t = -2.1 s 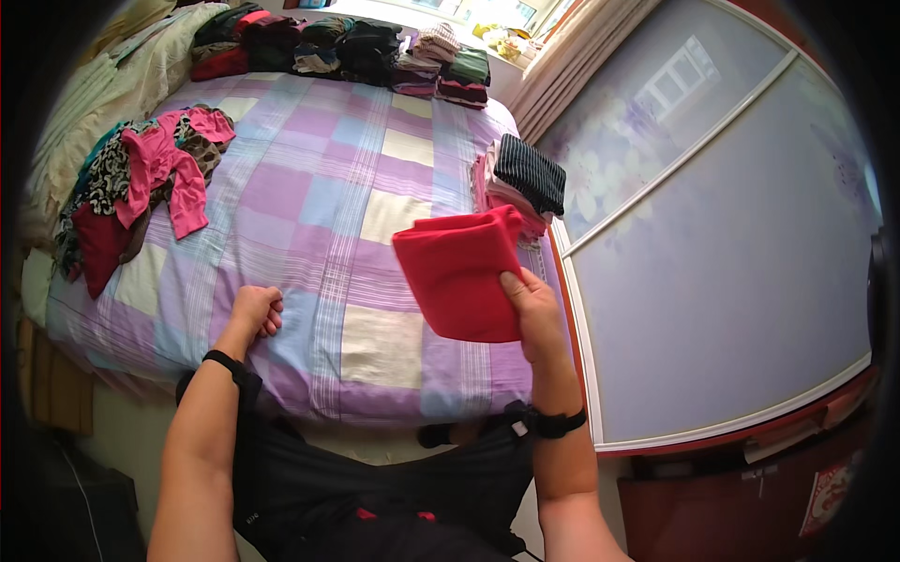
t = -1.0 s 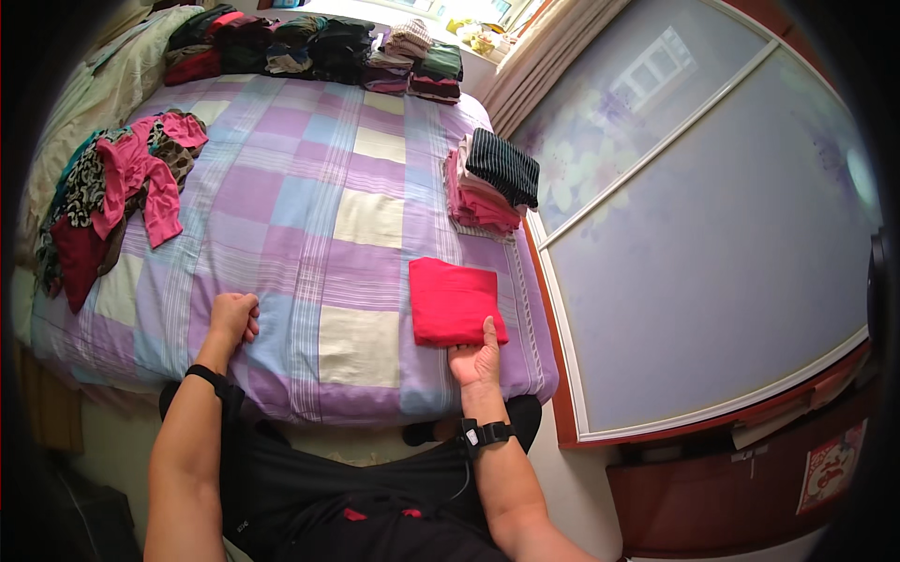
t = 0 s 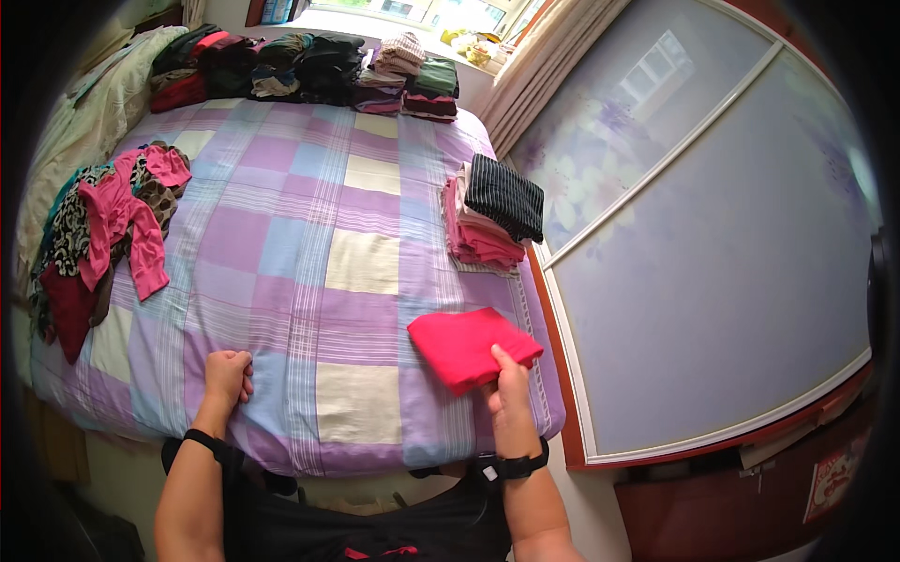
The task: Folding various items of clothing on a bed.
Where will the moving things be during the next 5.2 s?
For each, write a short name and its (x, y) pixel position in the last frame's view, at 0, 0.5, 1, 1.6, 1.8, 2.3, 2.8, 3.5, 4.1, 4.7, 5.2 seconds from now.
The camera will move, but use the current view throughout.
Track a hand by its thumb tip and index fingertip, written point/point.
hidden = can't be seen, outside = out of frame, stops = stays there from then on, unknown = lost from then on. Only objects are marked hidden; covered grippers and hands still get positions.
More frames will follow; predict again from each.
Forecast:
folded red garment: (472, 346) (549, 155) (510, 182) (532, 185) (503, 189) stops
pink leggings: (125, 214) (125, 214) (125, 214) (125, 214) (125, 214) (125, 214) (125, 214) (125, 214) (125, 214) (122, 210) (271, 345)
left hand: (246, 356)/(247, 371) (247, 358)/(246, 375) (245, 360)/(245, 377) (258, 357)/(258, 374) (253, 357)/(255, 376) (247, 359)/(247, 377) (249, 355)/(250, 372) (256, 362)/(253, 374) (240, 349)/(240, 362) (103, 259)/(104, 260) (370, 477)/(371, 472)
right hand: (494, 345)/(495, 338) (560, 174)/(558, 170) (525, 189)/(522, 188) (547, 204)/(555, 204) (495, 187)/(508, 168) (483, 189)/(499, 171) (477, 259)/(486, 235) (345, 369)/(354, 336) (349, 372)/(357, 339) (348, 376)/(355, 342) (341, 370)/(351, 338)

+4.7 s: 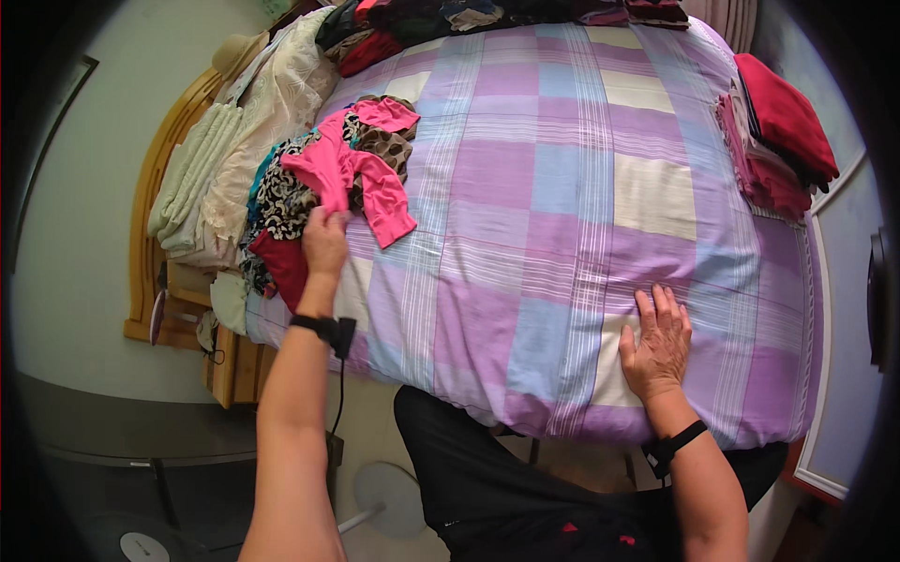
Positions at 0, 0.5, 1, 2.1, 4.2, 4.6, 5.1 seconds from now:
pink leggings: (347, 163) (552, 294) (545, 275) (518, 247) (529, 265) stops
left hand: (334, 212)/(336, 212) (620, 449)/(622, 444) (615, 422)/(627, 417) (616, 365)/(625, 364) (625, 383)/(627, 389) (622, 379)/(628, 382) (623, 376)/(629, 379)
right hand: (630, 330)/(644, 292) (624, 323)/(640, 287) (629, 375)/(632, 346) (622, 383)/(621, 353) (628, 396)/(629, 368) stops

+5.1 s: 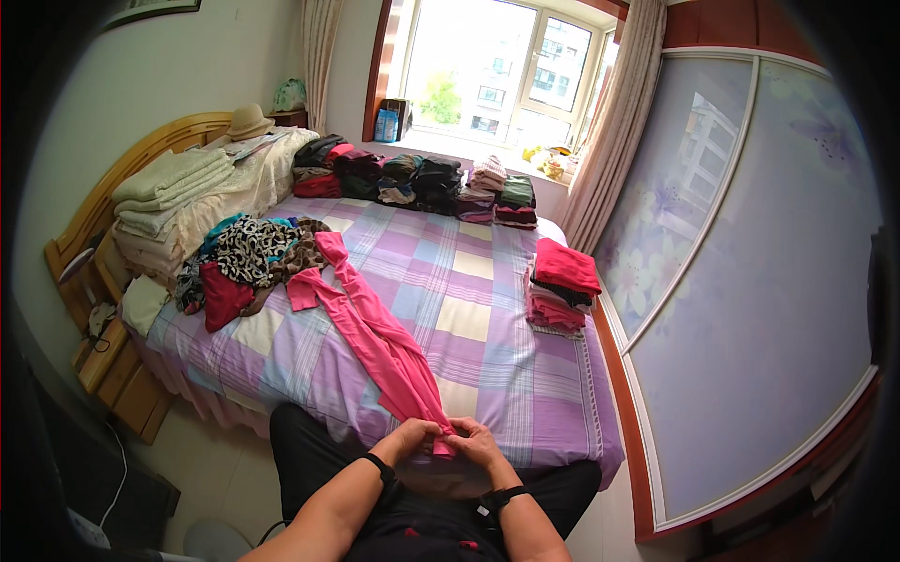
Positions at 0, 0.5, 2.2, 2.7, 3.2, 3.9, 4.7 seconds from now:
pink leggings: (381, 340) (381, 340) (383, 340) (382, 340) (382, 341) (381, 339) (449, 370)
left hand: (440, 429)/(445, 433) (440, 429)/(444, 433) (442, 428)/(443, 433) (440, 429)/(445, 433) (440, 428)/(446, 433) (446, 426)/(444, 433) (449, 340)/(463, 341)

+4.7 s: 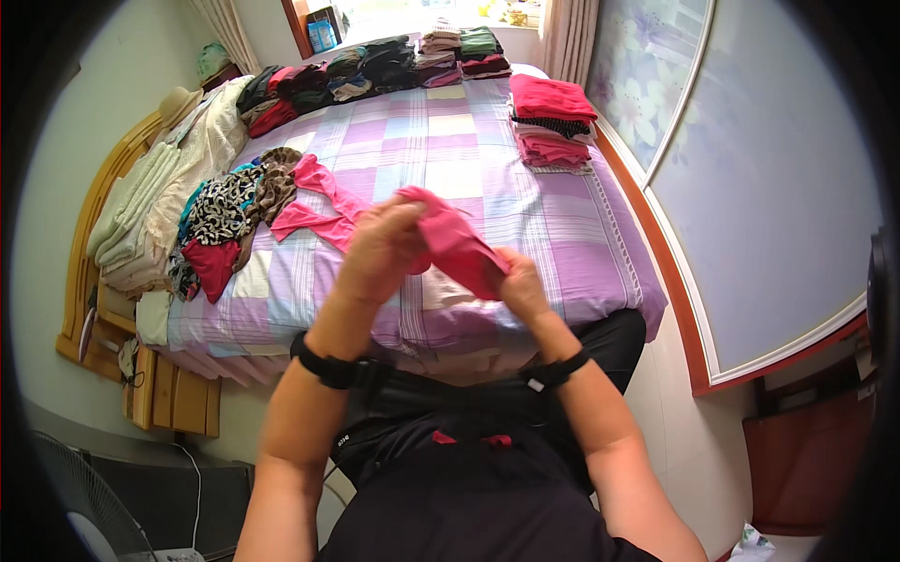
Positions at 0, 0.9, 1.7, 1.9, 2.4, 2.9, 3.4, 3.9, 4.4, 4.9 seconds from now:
pink leggings: (436, 239) (460, 311) (450, 311) (443, 316) (449, 325) (426, 311) (336, 308) (316, 318) (325, 311) (370, 311)
left hand: (414, 204)/(433, 201) (496, 400)/(484, 408) (392, 338)/(389, 332) (374, 358)/(371, 352) (372, 364)/(374, 358) (408, 299)/(425, 268) (250, 326)/(259, 312) (235, 371)/(234, 317) (241, 329)/(243, 301) (285, 351)/(295, 344)
right hand: (482, 260)/(480, 255) (584, 329)/(563, 314) (596, 326)/(589, 313) (595, 344)/(581, 331) (585, 341)/(562, 326) (420, 276)/(402, 254) (458, 325)/(452, 322) (344, 329)/(350, 333) (377, 275)/(374, 277) (411, 309)/(408, 311)

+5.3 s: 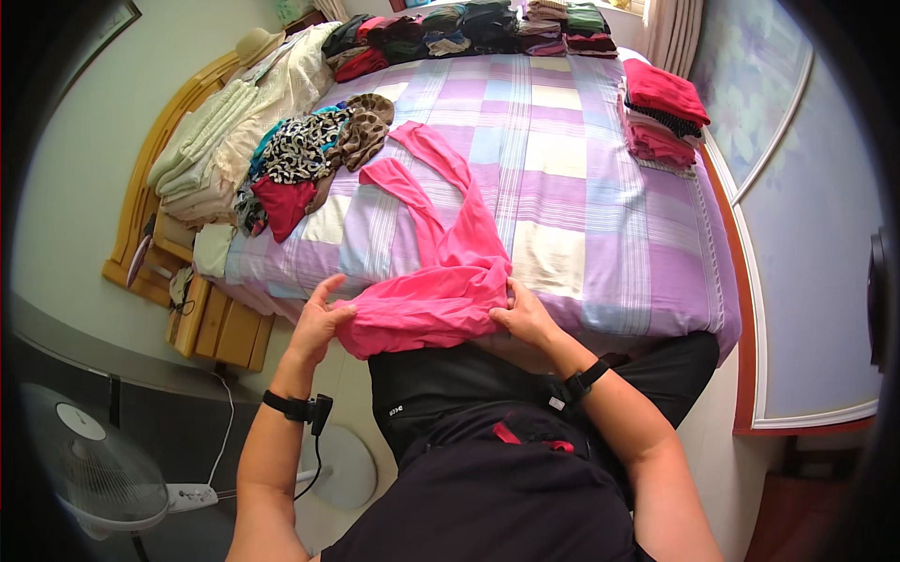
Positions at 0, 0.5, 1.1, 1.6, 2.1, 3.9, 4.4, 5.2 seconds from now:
pink leggings: (450, 274) (440, 195) outside hidden hidden outside hidden (508, 218)
left hand: (355, 308)/(349, 283) (330, 196)/(344, 162) unknown
right hand: (489, 311)/(494, 282) (554, 148)/(538, 132) unknown

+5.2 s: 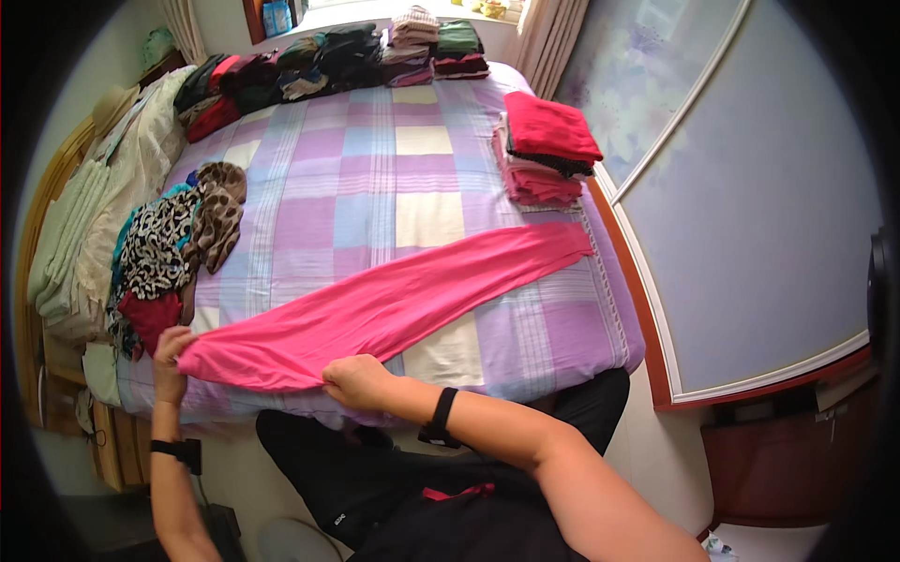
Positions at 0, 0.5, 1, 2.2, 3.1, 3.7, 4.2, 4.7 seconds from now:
pink leggings: (387, 306) (354, 316) (352, 331) (389, 306) (393, 307) (388, 306) (386, 309) (387, 325)
left hand: (189, 351)/(193, 336) (161, 330)/(162, 309) (173, 375)/(175, 359) (321, 382)/(315, 379) unknown
right hand: (328, 386)/(332, 382) (320, 391)/(318, 384) (345, 413)/(341, 406) (546, 254)/(543, 262) (534, 243)/(541, 229) (555, 257)/(570, 259) (555, 244)/(562, 248) (599, 225)/(606, 225)

